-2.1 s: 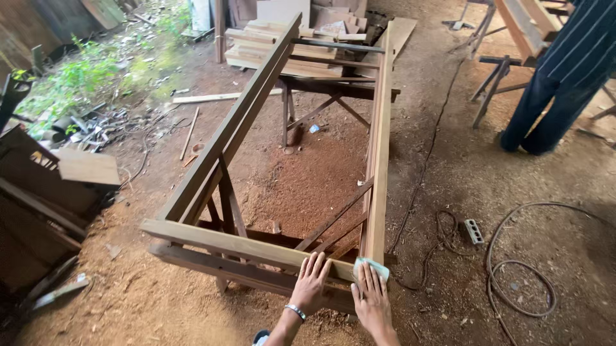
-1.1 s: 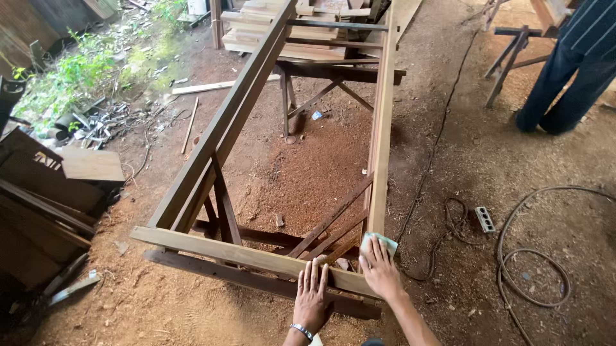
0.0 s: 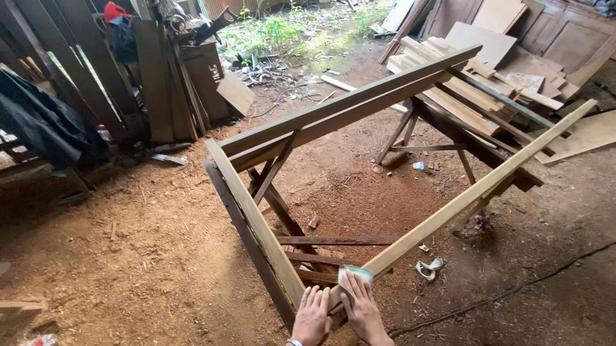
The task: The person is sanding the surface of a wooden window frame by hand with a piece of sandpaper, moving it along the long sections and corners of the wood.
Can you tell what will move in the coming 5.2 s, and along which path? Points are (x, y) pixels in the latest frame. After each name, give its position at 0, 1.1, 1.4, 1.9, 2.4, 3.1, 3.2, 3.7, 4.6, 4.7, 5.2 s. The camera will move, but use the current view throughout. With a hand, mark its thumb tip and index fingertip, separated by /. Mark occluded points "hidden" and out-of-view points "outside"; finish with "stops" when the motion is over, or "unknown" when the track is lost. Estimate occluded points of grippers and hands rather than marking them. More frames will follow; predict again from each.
pale green piece of sandpaper: (355, 279) (391, 239) (398, 239) (403, 231) (414, 226) (414, 211) (419, 215) stops
left hand: (330, 316)/(326, 284) (358, 289)/(342, 267) (355, 288)/(343, 266) (358, 289)/(347, 265) (367, 282)/(354, 264) (350, 264)/(343, 271) (349, 263)/(344, 277) (350, 260)/(346, 269) (349, 264)/(346, 275) stops
right hand: (342, 293)/(344, 274) (380, 254)/(380, 238) (390, 254)/(388, 236) (395, 241)/(392, 226) (405, 234)/(403, 217) (417, 229)/(408, 214) (418, 230)/(409, 216) (423, 231)/(414, 215) (418, 237)/(410, 220) stops

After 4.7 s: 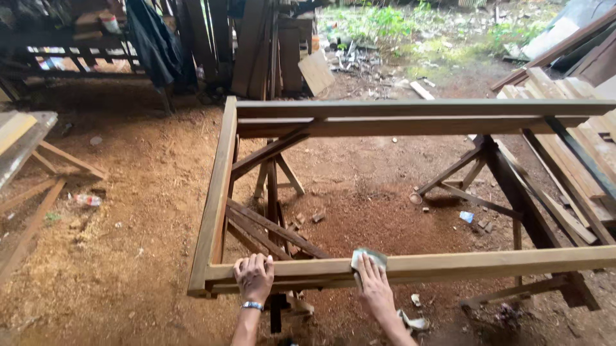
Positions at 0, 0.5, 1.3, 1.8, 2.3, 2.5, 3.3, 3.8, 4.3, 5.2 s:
pale green piece of sandpaper: (369, 260) (371, 258) (366, 251) (369, 255) (373, 258) (375, 264) (390, 269) (390, 265) (423, 256) (435, 255)
left hand: (269, 257)/(265, 264) (270, 261)/(265, 268) (274, 260)/(271, 265) (275, 260)/(270, 265) (275, 262)/(270, 268) (273, 262)/(268, 269) (273, 264)/(269, 270) (274, 265)/(269, 271) (273, 266)/(267, 272) (318, 257)/(310, 263)
right hand: (357, 276)/(363, 256) (357, 272)/(364, 254) (351, 262)/(360, 246) (355, 266)/(362, 248) (357, 268)/(363, 251) (368, 278)/(366, 256) (373, 282)/(381, 260) (376, 282)/(383, 261) (405, 266)/(411, 252) (421, 264)/(427, 250)

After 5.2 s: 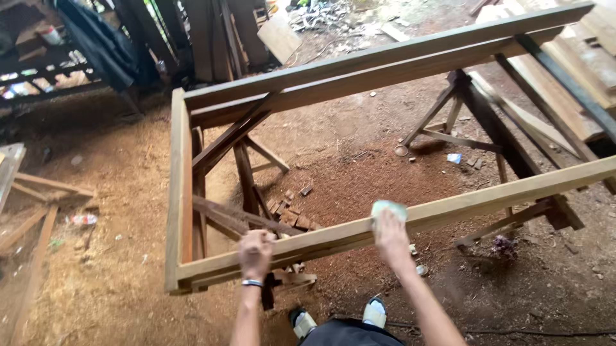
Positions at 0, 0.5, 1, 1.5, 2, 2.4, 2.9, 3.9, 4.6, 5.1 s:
pale green piece of sandpaper: (389, 212) (392, 222) (388, 220) (391, 225) (394, 222) (394, 225) (407, 214) (412, 221) (411, 220) (405, 223)
left hand: (272, 231)/(268, 237) (349, 253)/(338, 221) (347, 251)/(339, 224) (347, 253)/(338, 229) (345, 252)/(340, 228) (356, 251)/(342, 232) (379, 258)/(370, 224) (378, 253)/(362, 224) (372, 251)/(358, 232) (376, 245)/(359, 231)
right hand: (375, 223)/(382, 209) (379, 235)/(382, 216) (377, 236)/(380, 218) (384, 245)/(383, 223) (382, 234)/(388, 218) (382, 234)/(385, 219) (400, 225)/(400, 210) (402, 230)/(400, 218) (396, 235)/(400, 216) (386, 238)/(390, 216)

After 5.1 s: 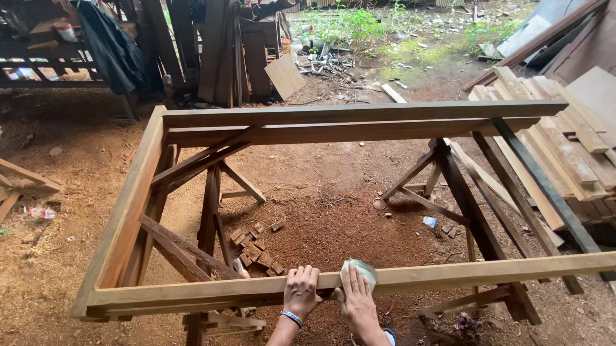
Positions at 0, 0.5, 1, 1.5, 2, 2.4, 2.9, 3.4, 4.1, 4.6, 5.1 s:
pale green piece of sandpaper: (359, 275) (351, 271) (349, 272) (350, 272) (353, 262) (357, 263) (365, 267) (377, 264) (382, 272) (385, 277) (392, 269)
right hand: (338, 288)/(346, 265) (330, 281)/(339, 263) (328, 287)/(335, 265) (331, 284)/(336, 264) (335, 270)/(342, 257) (342, 275)/(349, 259) (351, 281)/(357, 260) (362, 274)/(370, 255) (363, 284)/(369, 263) (370, 290)/(375, 269) (378, 276)/(382, 261)

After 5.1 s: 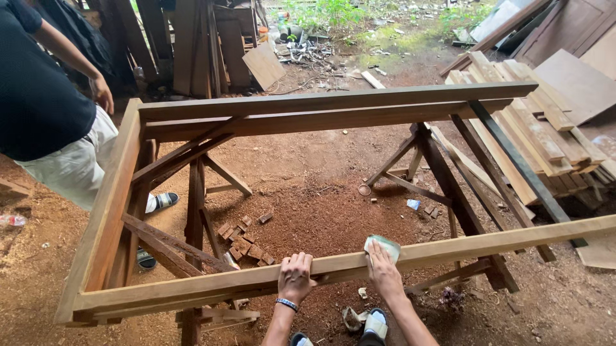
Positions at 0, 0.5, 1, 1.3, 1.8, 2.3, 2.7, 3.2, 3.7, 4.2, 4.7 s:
pale green piece of sandpaper: (382, 249) (389, 246) (393, 245) (397, 245) (400, 240) (402, 236) (410, 239) (414, 250) (407, 248) (399, 242) (398, 241)
left hand: (328, 278)/(306, 263) (326, 281)/(306, 265) (328, 277)/(306, 262) (325, 273)/(306, 261) (328, 276)/(306, 262) (326, 275)/(305, 264) (324, 278)/(304, 265) (320, 279)/(303, 263) (369, 274)/(351, 248) (378, 272)/(365, 248) (380, 265)/(369, 240)
right hand: (369, 257)/(372, 242) (375, 256)/(379, 242) (380, 253)/(383, 239) (382, 253)/(387, 239) (386, 246)/(390, 233) (384, 241)/(394, 228) (392, 240)/(401, 231) (396, 258)/(407, 238) (393, 257)/(402, 239) (388, 255)/(392, 238) (396, 262)/(392, 237)

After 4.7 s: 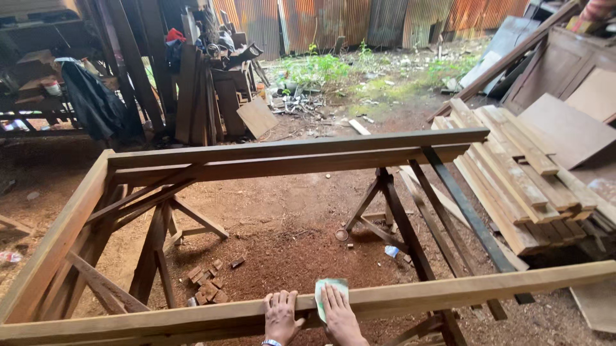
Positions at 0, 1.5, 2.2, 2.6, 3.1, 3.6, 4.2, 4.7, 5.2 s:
pale green piece of sandpaper: (332, 295) (332, 314) (328, 308) (325, 311) (330, 311) (331, 311) (335, 312) (335, 308) (333, 306)
left hand: (305, 320)/(295, 292) (299, 335)/(294, 306) stops
right hand: (327, 319)/(326, 290) (335, 339)/(324, 305) (331, 327)/(332, 321) (321, 334)/(327, 330) (311, 319)/(323, 303) (329, 332)/(325, 302) (340, 327)/(327, 303) (333, 319)/(324, 302) (331, 317)/(326, 308)

